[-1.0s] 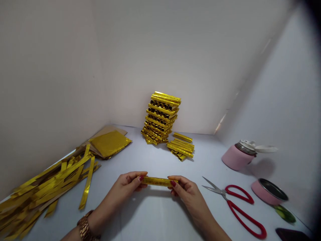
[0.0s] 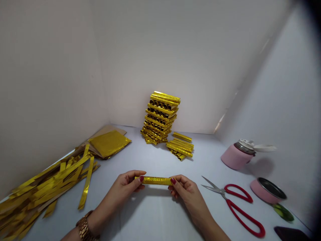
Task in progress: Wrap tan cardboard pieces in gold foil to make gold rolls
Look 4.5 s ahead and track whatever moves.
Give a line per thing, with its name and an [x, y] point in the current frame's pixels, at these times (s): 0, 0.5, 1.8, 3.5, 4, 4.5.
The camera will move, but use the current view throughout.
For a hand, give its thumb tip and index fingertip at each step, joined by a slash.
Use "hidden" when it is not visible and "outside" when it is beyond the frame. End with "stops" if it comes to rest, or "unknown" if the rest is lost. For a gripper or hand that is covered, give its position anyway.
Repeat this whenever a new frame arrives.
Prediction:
gold foil roll: [156, 181] [157, 188] [156, 188] [183, 141] stops
left hand: [147, 177]/[148, 174] [146, 185]/[150, 186] [144, 187]/[148, 185] unknown
right hand: [171, 177]/[168, 182] [169, 184]/[167, 189] [170, 189]/[167, 184] [197, 143]/[196, 150] unknown

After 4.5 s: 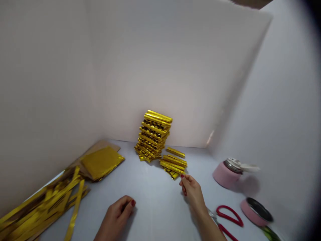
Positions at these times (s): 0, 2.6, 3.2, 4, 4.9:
tan-backed gold foil sheet: [102, 161] [102, 161] [156, 200] [157, 203] [162, 205]
left hand: [136, 200]/[134, 211] [116, 175]/[115, 168] [139, 195]/[145, 197] [142, 197]/[143, 202] [145, 203]/[147, 200]
right hand: [180, 174]/[180, 178] [168, 197]/[166, 198] [179, 198]/[167, 196] [174, 198]/[169, 202] [177, 195]/[173, 196]

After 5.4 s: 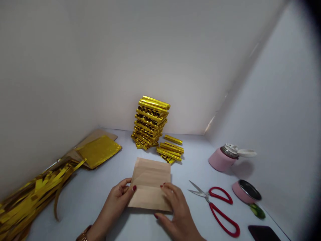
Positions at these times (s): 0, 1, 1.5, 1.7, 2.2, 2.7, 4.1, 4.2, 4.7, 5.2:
left hand: [139, 185]/[140, 182] [140, 214]/[146, 216] [134, 205]/[133, 215] [132, 204]/[131, 214] [132, 203]/[128, 213] [135, 208]/[147, 203] [125, 229]/[131, 204] [121, 223]/[126, 200] [149, 240]/[156, 210] [146, 240]/[154, 212]
right hand: [161, 208]/[162, 187] [158, 207]/[155, 213] [165, 202]/[166, 209] [166, 200]/[167, 208] [167, 199]/[170, 206] [168, 200]/[169, 203] [165, 224]/[160, 206] [164, 223]/[160, 206] [167, 222]/[164, 206] [164, 225]/[161, 210]

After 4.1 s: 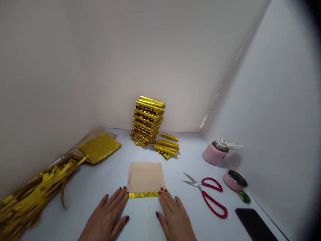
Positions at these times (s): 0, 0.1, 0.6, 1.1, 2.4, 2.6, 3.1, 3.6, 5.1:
red-handled scissors: [204, 189] [204, 189] [204, 189] [204, 189] [204, 189] [204, 189] [204, 189] [182, 191] [179, 191]
left hand: [126, 215]/[131, 193] [122, 210]/[126, 190] [148, 224]/[153, 197] [145, 223]/[151, 198] [152, 217]/[161, 196] [155, 218]/[162, 193] [155, 214]/[161, 191] [156, 205]/[160, 188] unknown
right hand: [162, 210]/[158, 195] [161, 209]/[158, 195] [164, 208]/[161, 194] [161, 210]/[159, 197] [160, 203]/[156, 191] [162, 201]/[156, 190] [204, 195]/[206, 195] [186, 198]/[179, 189] [181, 197]/[174, 190]

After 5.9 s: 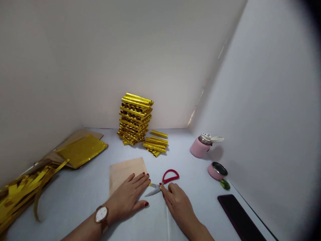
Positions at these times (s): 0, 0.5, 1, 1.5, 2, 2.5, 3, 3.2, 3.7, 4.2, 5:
red-handled scissors: [165, 187] [161, 187] [162, 189] [159, 189] [159, 190] [157, 190] [159, 191] [158, 191] [155, 192] [151, 191] [149, 193]
left hand: [149, 204]/[152, 181] [149, 204]/[153, 182] [144, 190]/[152, 183] [138, 188]/[148, 184] [137, 188]/[148, 185] [137, 188]/[148, 185] [132, 190]/[145, 187] [133, 191]/[144, 187] [133, 191]/[144, 187] [132, 191]/[144, 187] [129, 193]/[139, 190]
right hand: [167, 192]/[160, 185] [163, 192]/[156, 185] [165, 195]/[158, 188] [162, 194]/[156, 187] [162, 196]/[156, 189] [160, 197]/[153, 189] [161, 197]/[155, 191] [162, 197]/[155, 191] [160, 198]/[151, 191] [156, 198]/[148, 191] [154, 198]/[146, 191]

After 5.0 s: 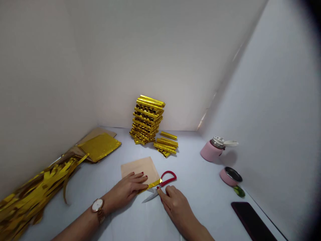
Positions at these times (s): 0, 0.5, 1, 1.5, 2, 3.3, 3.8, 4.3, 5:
red-handled scissors: [161, 190] [161, 192] [160, 194] [157, 193] [157, 194] [153, 197] [149, 196] [145, 197] [194, 182]
left hand: [141, 189]/[151, 187] [140, 189]/[151, 187] [141, 189]/[150, 187] [137, 191]/[146, 188] [137, 191]/[145, 188] [132, 192]/[141, 192] stops
right hand: [165, 197]/[157, 189] [165, 199]/[156, 191] [164, 202]/[156, 194] [160, 200]/[153, 193] [160, 202]/[152, 195] [156, 204]/[148, 197] [152, 205]/[144, 197] [148, 205]/[140, 198] [193, 189]/[190, 180]

